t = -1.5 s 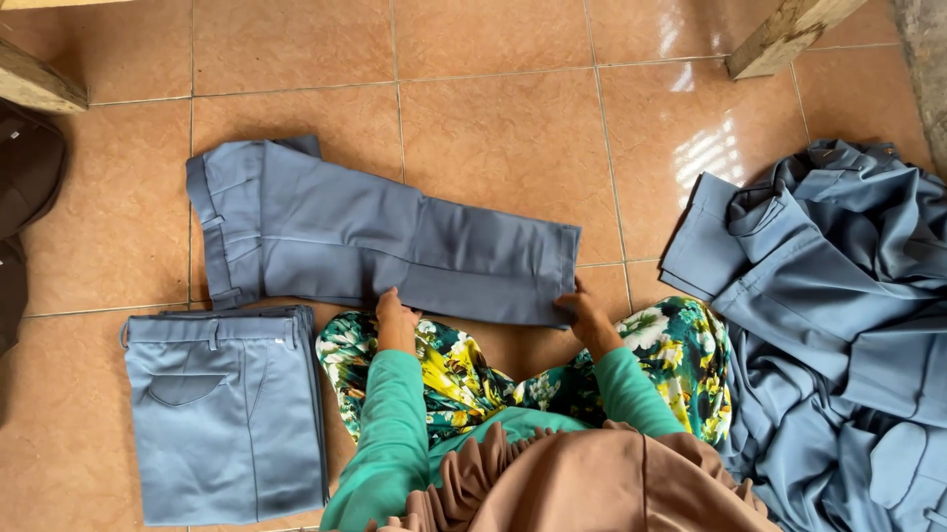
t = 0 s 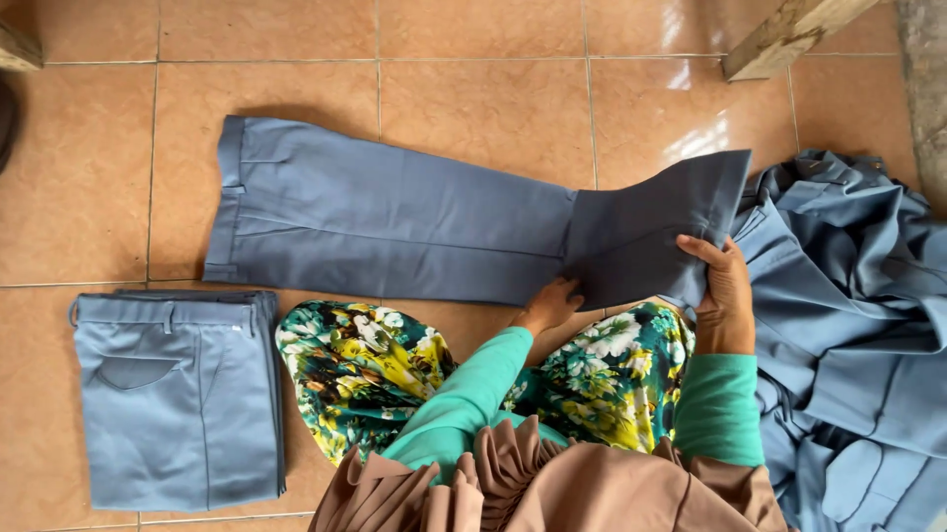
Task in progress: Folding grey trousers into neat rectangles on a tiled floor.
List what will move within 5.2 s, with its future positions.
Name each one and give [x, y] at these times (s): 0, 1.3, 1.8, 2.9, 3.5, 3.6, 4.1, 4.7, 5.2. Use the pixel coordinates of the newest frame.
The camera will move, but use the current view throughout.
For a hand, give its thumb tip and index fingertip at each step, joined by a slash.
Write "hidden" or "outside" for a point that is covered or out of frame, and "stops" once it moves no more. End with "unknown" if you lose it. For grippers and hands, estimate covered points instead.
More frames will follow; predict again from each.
grey trousers: [466, 225] [420, 228] [516, 234] [494, 243] [418, 276] [423, 257] [479, 227] [498, 240] [501, 241]
left hand: [585, 296]/[579, 279] [445, 282]/[433, 250] [537, 252]/[542, 252] [445, 282]/[411, 274] [431, 265]/[407, 259] [461, 242]/[430, 217] [478, 283]/[481, 297] [412, 287]/[393, 272] [475, 286]/[470, 243]
right hand: [671, 241]/[691, 218] [582, 251]/[591, 255] [585, 223]/[599, 219] [532, 330]/[543, 282] [511, 322]/[514, 331] [517, 303]/[508, 311] [532, 296]/[533, 288] [563, 301]/[573, 289] [481, 216]/[459, 198]

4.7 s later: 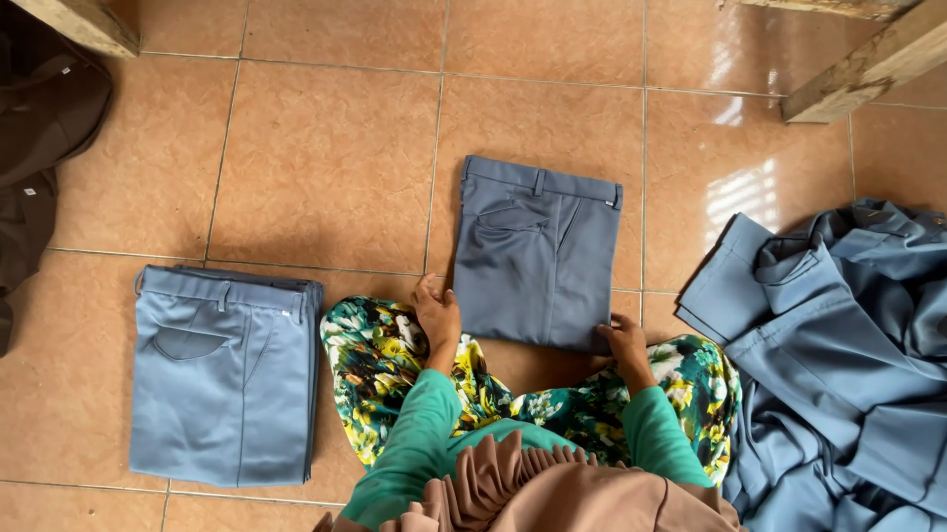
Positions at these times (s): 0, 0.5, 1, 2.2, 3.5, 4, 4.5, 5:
grey trousers: [537, 256] [539, 254] [538, 246] [535, 247] [536, 290] [469, 290] [143, 401] [207, 390]
left hand: [448, 292]/[432, 275] [511, 298]/[511, 256] [512, 287]/[505, 244] [557, 319]/[558, 285] [534, 341]/[506, 346] [433, 314]/[431, 298] [181, 461]/[147, 464] [236, 468]/[208, 477]
right hand: [595, 324]/[606, 312] [525, 231]/[505, 211] [500, 244]/[495, 217] [558, 305]/[577, 277] [596, 274]/[599, 284] [567, 208]/[580, 221] [235, 289]/[259, 250] [304, 326]/[320, 292]

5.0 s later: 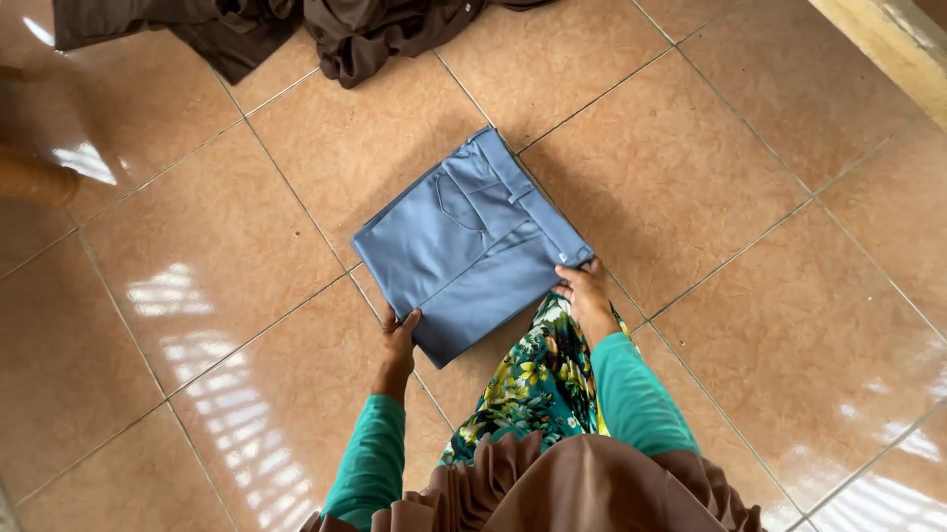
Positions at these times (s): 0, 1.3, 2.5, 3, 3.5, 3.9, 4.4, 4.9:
grey trousers: [471, 244] [466, 245] [493, 240] stops
left hand: [419, 306]/[392, 290] [549, 260]/[537, 231] [802, 426]/[800, 395] outside outside outside outside outside
right hand: [552, 264]/[578, 252] [558, 263]/[568, 231] [802, 440]/[845, 437] outside outside outside outside outside

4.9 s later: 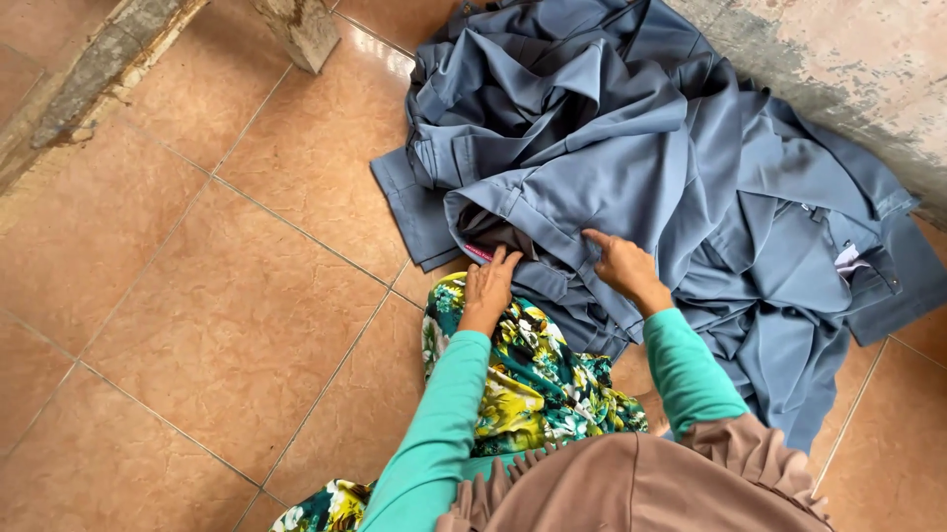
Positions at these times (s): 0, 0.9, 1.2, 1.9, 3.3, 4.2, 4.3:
grey trousers: [621, 199] [601, 177] [612, 171] [580, 197] [403, 286] [291, 394] [281, 404]
left hand: [500, 283]/[519, 255] [458, 259]/[456, 256] [464, 260]/[471, 261] [412, 260]/[418, 265] [265, 427]/[248, 447] [238, 467]/[316, 441] [261, 425]/[306, 412]
right hand: [602, 265]/[584, 231] [505, 107]/[508, 63] [522, 187]/[523, 164] [469, 263]/[468, 268] [378, 322]/[379, 322] [324, 387]/[329, 383] [327, 394]/[332, 392]

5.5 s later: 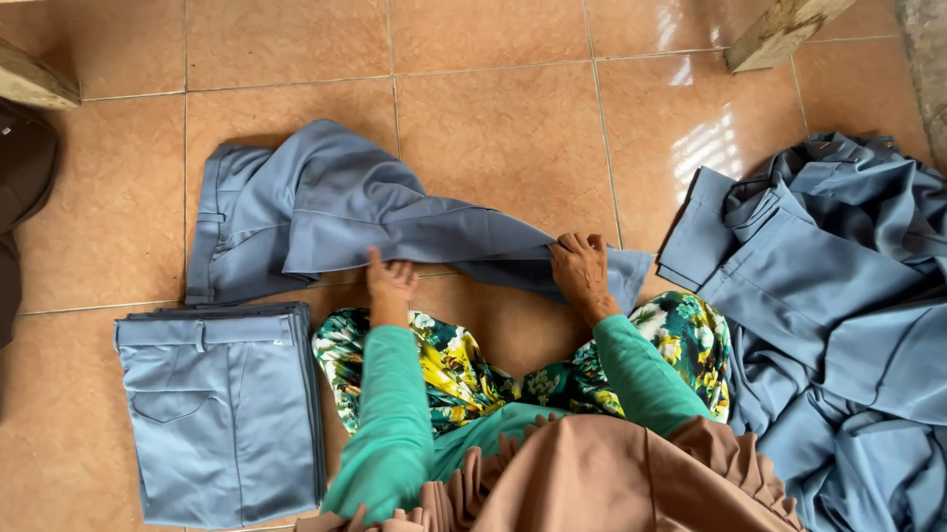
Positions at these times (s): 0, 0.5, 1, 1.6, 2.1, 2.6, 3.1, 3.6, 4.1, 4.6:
grey trousers: [392, 222] [385, 210] [396, 201] [395, 225] [396, 223] [395, 226] [480, 231] [463, 231] [437, 232] [439, 228]
left hand: [373, 245]/[387, 260] [399, 179]/[404, 187] [308, 185]/[299, 197] [419, 257]/[411, 238] [453, 296]/[448, 267] [451, 291]/[447, 261] [573, 278]/[567, 256] [550, 234]/[554, 239] [463, 252]/[444, 244] [459, 274]/[452, 238]
right hand: [556, 250]/[552, 252] [560, 279]/[567, 263] [594, 244]/[584, 241] [584, 276]/[606, 267] [577, 282]/[600, 274] [572, 280]/[585, 262] [733, 257]/[739, 218] [598, 227]/[606, 198] [594, 264]/[606, 249] [604, 251]/[606, 251]

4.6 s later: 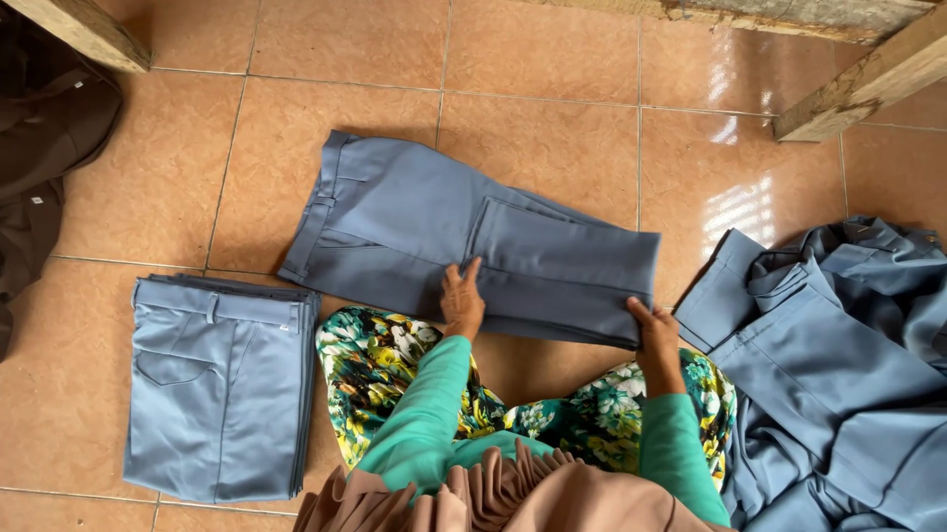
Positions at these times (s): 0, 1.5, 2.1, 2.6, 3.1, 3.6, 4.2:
grey trousers: [466, 248] [507, 249] [509, 247] [500, 270] [534, 234] [546, 231] [542, 251]
left hand: [477, 297]/[477, 260] [444, 249]/[430, 247] [443, 272]/[407, 265] [463, 305]/[463, 299] [565, 253]/[555, 225] [478, 251]/[456, 242] [465, 267]/[451, 266]
right hand: [626, 298]/[628, 299] [521, 307]/[525, 282] [537, 346]/[549, 309] [570, 349]/[563, 318] [574, 313]/[575, 309] [581, 324]/[604, 303] [599, 325]/[611, 321]

